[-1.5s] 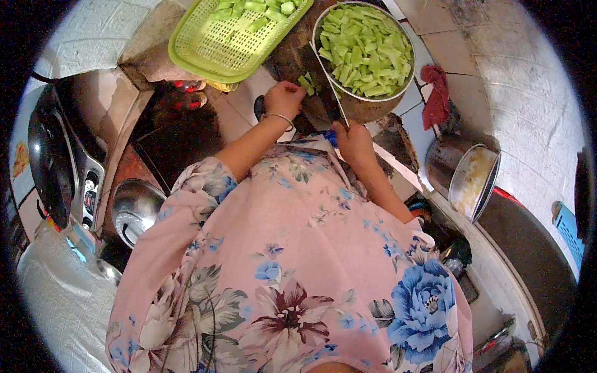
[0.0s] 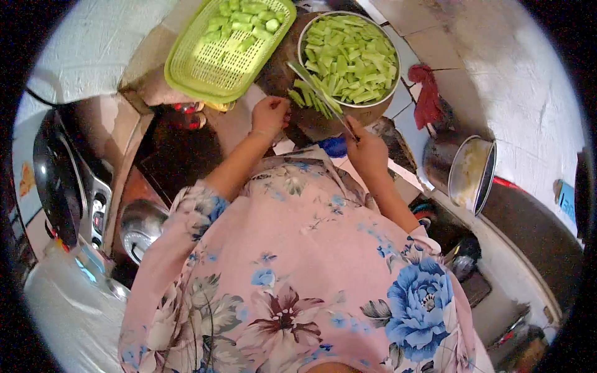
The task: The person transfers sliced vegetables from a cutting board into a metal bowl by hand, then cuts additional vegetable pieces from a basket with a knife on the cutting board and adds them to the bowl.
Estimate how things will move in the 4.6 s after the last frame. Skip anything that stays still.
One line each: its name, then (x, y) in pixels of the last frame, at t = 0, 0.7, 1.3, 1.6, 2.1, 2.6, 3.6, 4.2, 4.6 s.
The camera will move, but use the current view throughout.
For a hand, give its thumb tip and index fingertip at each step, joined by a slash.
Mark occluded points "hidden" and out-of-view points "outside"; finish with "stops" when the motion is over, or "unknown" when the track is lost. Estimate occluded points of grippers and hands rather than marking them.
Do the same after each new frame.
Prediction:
steel cleaver: (325, 99) (363, 87) (366, 106) (382, 120) (360, 161) (329, 147) (311, 150) (381, 94) (385, 120)
bunch of green vegetable slices: (319, 99) (364, 73) (354, 60) hidden hidden hidden hidden hidden hidden
small pile of green vegetable strips: (300, 96) (300, 96) (300, 96) (300, 96) (308, 99) (321, 101) (325, 107) (369, 65) hidden
left hand: (289, 103)/(287, 106) (369, 133)/(378, 91) (373, 84)/(369, 62) (312, 53)/(301, 52) (326, 102)/(309, 77) (326, 99)/(317, 86) (328, 110)/(319, 101) (378, 66)/(373, 48) (400, 96)/(402, 71)
right hand: (349, 136)/(349, 120) (383, 121)/(397, 107) (391, 136)/(400, 120) (394, 156)/(393, 154) (366, 182)/(360, 189) (326, 168)/(318, 173) (307, 167)/(303, 177) (372, 119)/(368, 122) (395, 146)/(390, 147)

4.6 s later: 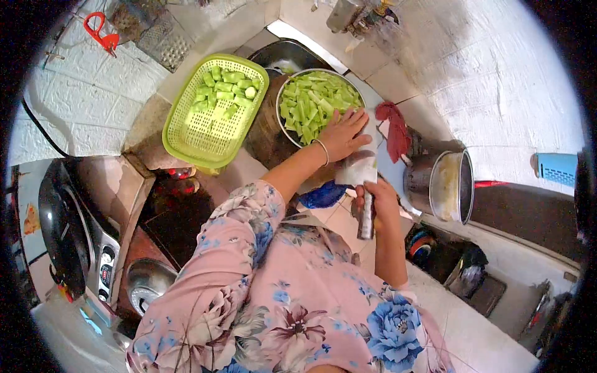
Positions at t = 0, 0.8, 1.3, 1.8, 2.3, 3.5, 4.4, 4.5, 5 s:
steel cleaver: (360, 162) (380, 134) (380, 130) (385, 132) stops
round metal bowl of sliced vegetables: (321, 108) (321, 114) (316, 128) stops
green plastic basket of vegetable chunks: (216, 110) (216, 110) (216, 110) (216, 110) (216, 110) (218, 109) (214, 202) (221, 201) (239, 149)
single green vegetable slice: (287, 71) (287, 71) (287, 71) (287, 71) hidden (324, 108) hidden hidden hidden
left hand: (365, 138)/(364, 115) (292, 130)/(288, 121) (277, 163)/(272, 155) (232, 184)/(231, 183) (222, 210)/(223, 211) (205, 157)/(208, 149) (219, 243)/(215, 240) (223, 238)/(219, 235) (226, 179)/(223, 173)
right hand: (367, 182)/(364, 184) (388, 160)/(391, 145) (387, 138)/(389, 131) (289, 60)/(291, 60) (279, 69)/(280, 66) (323, 113)/(323, 105) (305, 188)/(304, 183) (297, 204)/(295, 197) (307, 236)/(309, 234)

